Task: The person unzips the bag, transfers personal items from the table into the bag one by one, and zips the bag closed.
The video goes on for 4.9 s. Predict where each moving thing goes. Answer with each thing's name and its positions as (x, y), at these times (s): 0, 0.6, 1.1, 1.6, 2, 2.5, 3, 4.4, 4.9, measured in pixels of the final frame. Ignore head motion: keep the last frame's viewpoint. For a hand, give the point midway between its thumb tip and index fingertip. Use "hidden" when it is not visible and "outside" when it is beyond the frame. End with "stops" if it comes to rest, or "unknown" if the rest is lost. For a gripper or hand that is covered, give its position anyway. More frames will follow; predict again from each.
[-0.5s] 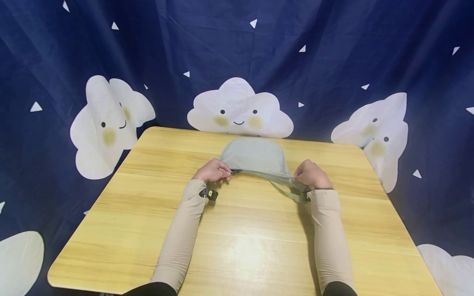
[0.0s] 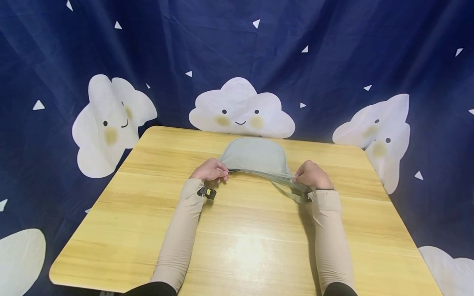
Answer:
left hand: (226, 175) (224, 175) (222, 175) (220, 176) (219, 176) (217, 175) (215, 175) (208, 176) (206, 178)

